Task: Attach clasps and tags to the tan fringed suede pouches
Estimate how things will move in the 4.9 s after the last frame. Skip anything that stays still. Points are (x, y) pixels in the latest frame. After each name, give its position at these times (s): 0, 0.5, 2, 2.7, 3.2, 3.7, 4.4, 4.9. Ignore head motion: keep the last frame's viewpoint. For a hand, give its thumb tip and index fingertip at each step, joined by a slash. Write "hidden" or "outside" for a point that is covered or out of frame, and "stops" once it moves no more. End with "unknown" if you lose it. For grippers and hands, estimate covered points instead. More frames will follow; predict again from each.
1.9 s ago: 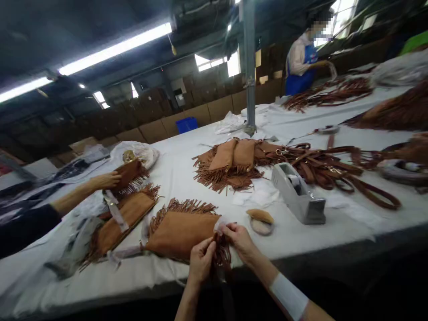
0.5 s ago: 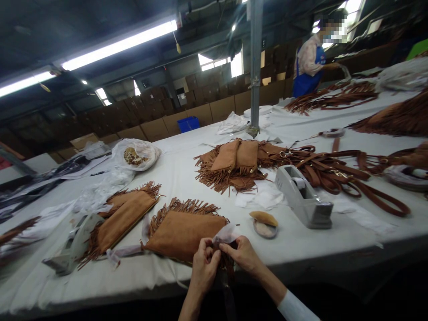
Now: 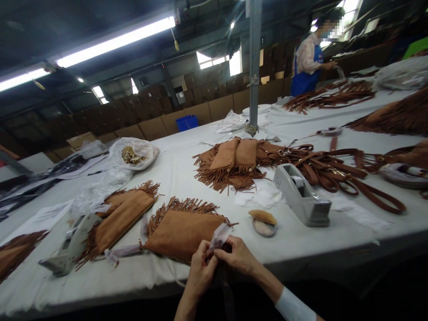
translucent white paper sleeve: (219, 238) (209, 306) (214, 313) (207, 290) (205, 295) (203, 297) (199, 288) (195, 293)
left hand: (220, 251)/(216, 253) (187, 292)/(207, 309) (212, 308)/(223, 316) (210, 278)/(216, 291) (207, 280)/(208, 293) (202, 280)/(207, 282) (201, 284)/(204, 299) (200, 294)/(205, 288)
right hand: (216, 252)/(215, 250) (210, 284)/(208, 293) (217, 281)/(209, 284) (221, 276)/(206, 267) (222, 275)/(208, 265) (203, 279)/(207, 296) (198, 285)/(202, 294) (198, 282)/(204, 296)

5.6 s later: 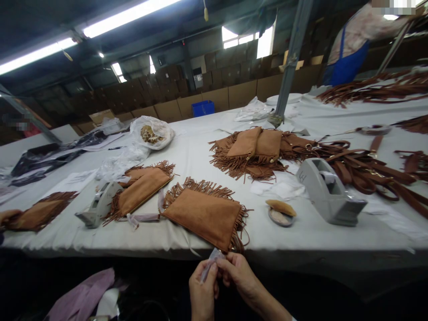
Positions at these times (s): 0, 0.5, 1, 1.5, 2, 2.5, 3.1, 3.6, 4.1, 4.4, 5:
translucent white paper sleeve: (211, 264) (217, 265) (223, 261) (217, 277) (224, 267) (227, 262) (228, 268) (228, 269) (228, 270) (228, 266) (223, 271)
left hand: (217, 261)/(217, 264) (221, 269)/(220, 259) (222, 277)/(225, 260) (213, 300)/(219, 285) (217, 260)/(218, 255) (230, 258)/(230, 272) (229, 264)/(229, 281) unknown
right hand: (216, 258)/(218, 269) (217, 257)/(223, 266) (225, 248)/(221, 256) (218, 258)/(221, 267) (223, 254)/(226, 263) (227, 255)/(228, 269) (379, 198)/(377, 197) (357, 193)/(354, 197) (353, 226)/(357, 234) (286, 255)/(289, 265) (223, 264)/(237, 280)

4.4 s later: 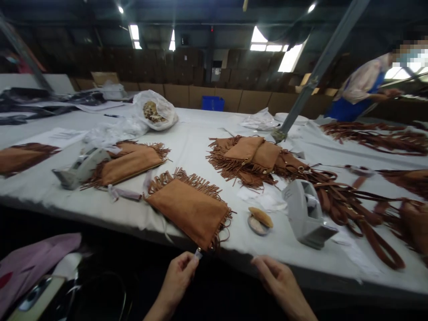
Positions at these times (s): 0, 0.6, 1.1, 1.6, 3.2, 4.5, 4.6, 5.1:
tan fringed suede pouch: (189, 211) (191, 209) (194, 209) (193, 208) (192, 214) hidden hidden (137, 146)
translucent white paper sleeve: (198, 255) (195, 258) (197, 256) (197, 256) (192, 263) hidden hidden (133, 161)
left hand: (199, 255)/(195, 267) (195, 258)/(195, 268) (194, 256)/(194, 264) (195, 255)/(197, 253) (186, 259)/(193, 253) unknown
right hand: (255, 257)/(254, 266) (194, 253)/(203, 269) (194, 250)/(205, 263) (194, 252)/(202, 265) (207, 252)/(203, 243) unknown

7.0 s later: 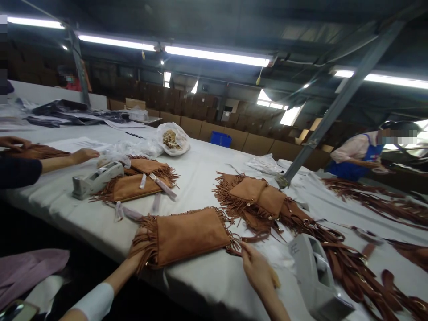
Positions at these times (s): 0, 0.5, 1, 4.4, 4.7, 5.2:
right hand: (243, 247)/(236, 242) (237, 240)/(237, 248) (209, 274)/(209, 262) outside (245, 317)/outside outside

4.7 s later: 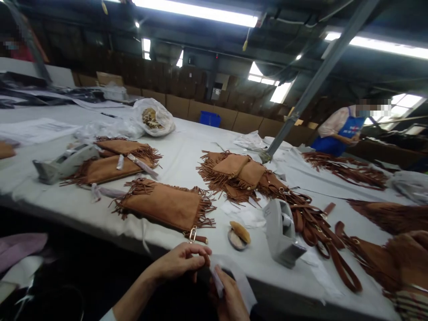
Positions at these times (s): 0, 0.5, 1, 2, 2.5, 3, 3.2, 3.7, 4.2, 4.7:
tan fringed suede pouch: (166, 205) (163, 205) (164, 203) (163, 202) (164, 204) (163, 207) (162, 210) (159, 218) (160, 222) (162, 222)
translucent white paper sleeve: (231, 275) (210, 273) (216, 256) (210, 252) (214, 259) (215, 268) (204, 273) (131, 307) (105, 316) (126, 310)
left hand: (206, 259)/(208, 267) (206, 261)/(204, 269) (197, 243)/(197, 254) (195, 257)/(201, 260) (193, 263)/(202, 237) (188, 261)/(191, 270) (181, 266)/(190, 265) (140, 289)/(151, 274) (112, 319)/outside (125, 314)/outside
right hand: (215, 265)/(209, 272) (196, 279)/(192, 276) (223, 253)/(220, 255) (216, 245)/(210, 249) (197, 257)/(202, 253) (190, 262)/(193, 263) (181, 264)/(181, 264) (138, 296)/(131, 288) (122, 307)/(114, 298) (160, 258)/(160, 263)

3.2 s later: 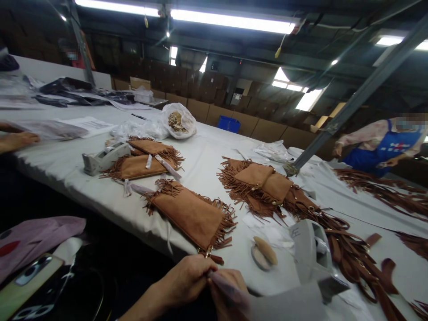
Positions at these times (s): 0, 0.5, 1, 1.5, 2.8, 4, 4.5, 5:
tan fringed suede pouch: (190, 216) (189, 224) (188, 228) (188, 227) (187, 221) (192, 223) stops
translucent white paper sleeve: (235, 292) (164, 311) (139, 313) (153, 310) (167, 276) (165, 287) stops
left hand: (209, 279)/(218, 280) (172, 295)/(181, 281) (146, 318)/outside (153, 315)/outside (174, 266)/(168, 284) (180, 267)/(177, 269) (179, 263)/(177, 264) (168, 277)/(169, 284)
right hand: (213, 278)/(210, 276) (169, 301)/(163, 292) (154, 308)/(146, 297) (186, 264)/(185, 269) (173, 244)/(172, 230) (185, 268)/(175, 265) (173, 275)/(167, 278) (169, 272)/(163, 281)

